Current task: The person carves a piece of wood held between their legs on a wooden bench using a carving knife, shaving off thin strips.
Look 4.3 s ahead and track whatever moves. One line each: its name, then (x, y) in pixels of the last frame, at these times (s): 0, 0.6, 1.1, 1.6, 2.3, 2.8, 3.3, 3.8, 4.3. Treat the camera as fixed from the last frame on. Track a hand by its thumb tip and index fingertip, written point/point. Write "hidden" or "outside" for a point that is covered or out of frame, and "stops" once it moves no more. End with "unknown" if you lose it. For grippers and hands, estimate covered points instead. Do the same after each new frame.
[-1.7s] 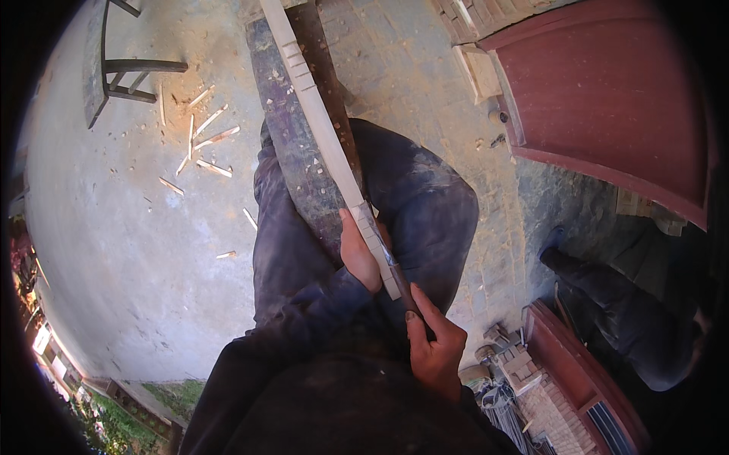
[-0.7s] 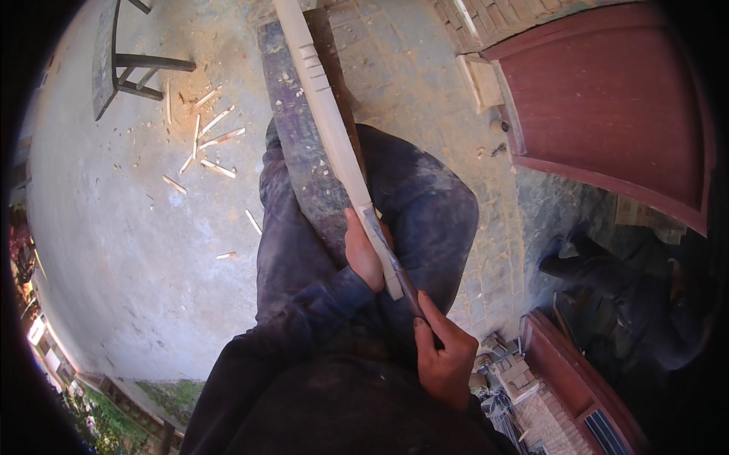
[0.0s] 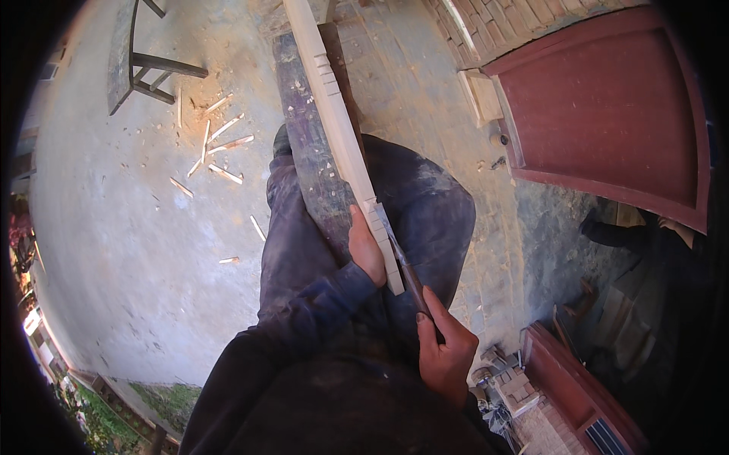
carving chisel with dark wooden handle: (408, 268) (400, 267) (414, 265) (397, 285) (394, 284) (395, 284) (393, 278) (396, 270) (419, 271)
left hand: (347, 207)/(380, 223) (349, 207)/(382, 227) (347, 205)/(378, 232) (348, 215)/(374, 237) stops
right hand: (421, 315)/(428, 287) (414, 313)/(419, 283) (422, 316)/(432, 289) (402, 321)/(412, 300) (399, 318)/(410, 297) (406, 321)/(412, 300) (407, 315)/(411, 294) (409, 307)/(412, 286) (425, 317)/(435, 294)

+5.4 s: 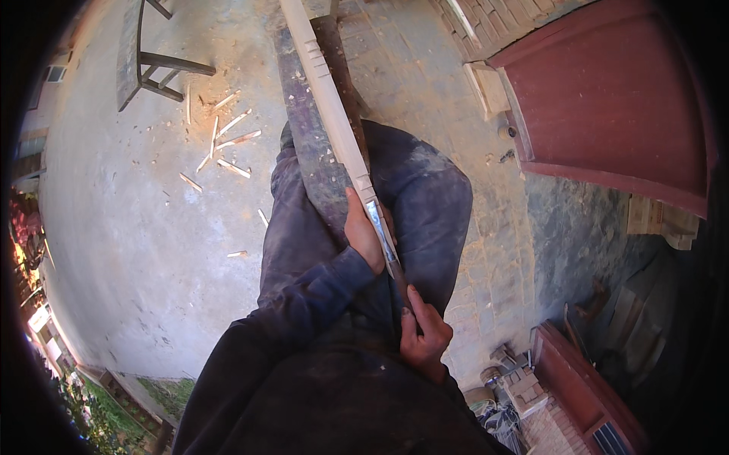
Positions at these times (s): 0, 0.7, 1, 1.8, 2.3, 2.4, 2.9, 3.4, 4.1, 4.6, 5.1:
right hand: (408, 309)/(413, 286) (404, 305)/(408, 284) (403, 304)/(408, 283) (390, 303)/(396, 280) (405, 310)/(409, 287) (407, 309)/(411, 286) (405, 305)/(408, 282) (403, 305)/(406, 281) (390, 301)/(397, 276) (405, 307)/(410, 279) (397, 307)/(405, 279)

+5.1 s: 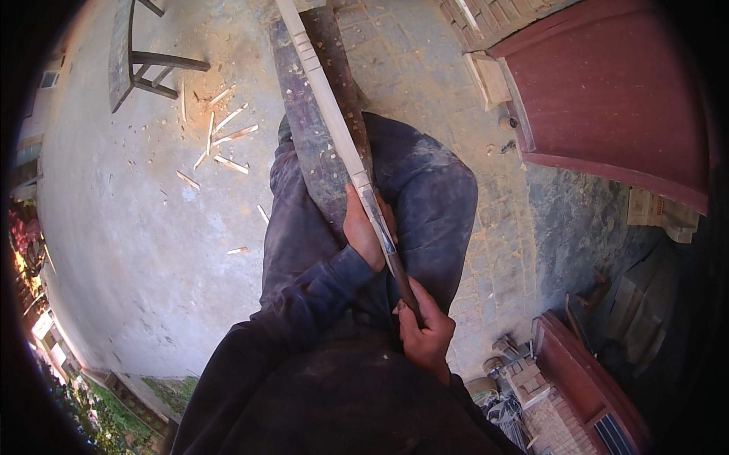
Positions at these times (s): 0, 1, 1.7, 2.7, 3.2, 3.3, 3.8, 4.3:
carving chisel with dark wooden handle: (391, 253) (390, 252) (418, 241) (395, 251) (394, 250) (393, 250) (402, 245) (391, 245)
right hand: (403, 305)/(410, 277) (408, 308)/(411, 276) (428, 301)/(435, 270) (413, 299)/(415, 270) (410, 296)/(411, 269) (409, 294)/(411, 267) (420, 295)/(425, 267) (409, 295)/(413, 266)

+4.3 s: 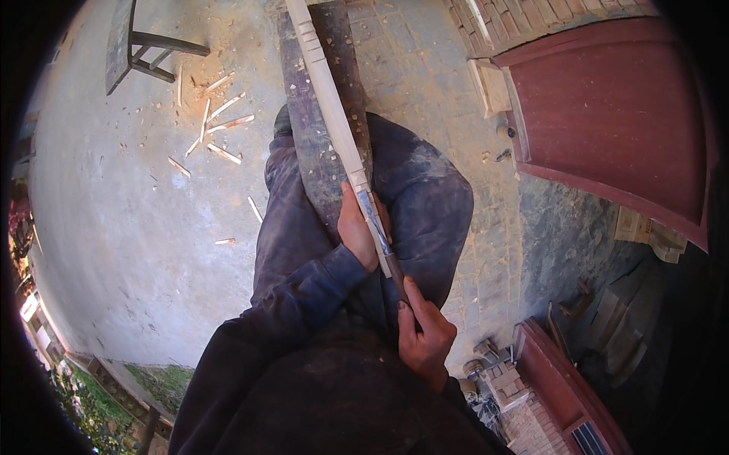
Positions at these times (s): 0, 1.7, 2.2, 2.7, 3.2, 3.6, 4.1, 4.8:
carving chisel with dark wooden handle: (390, 255) (392, 253) (395, 252) (393, 253) (387, 243) (425, 245) (394, 252) (395, 249)
left hand: (342, 181)/(375, 214) (343, 183)/(380, 208) (345, 181)/(381, 206) (344, 185)/(380, 211) (344, 181)/(379, 209) (347, 177)/(382, 197) stops
right hand: (404, 304)/(410, 277) (405, 306)/(412, 279) (410, 306)/(414, 278) (407, 308)/(411, 278) (397, 294)/(404, 265) (428, 302)/(437, 274) (410, 304)/(416, 280) (410, 301)/(414, 275)

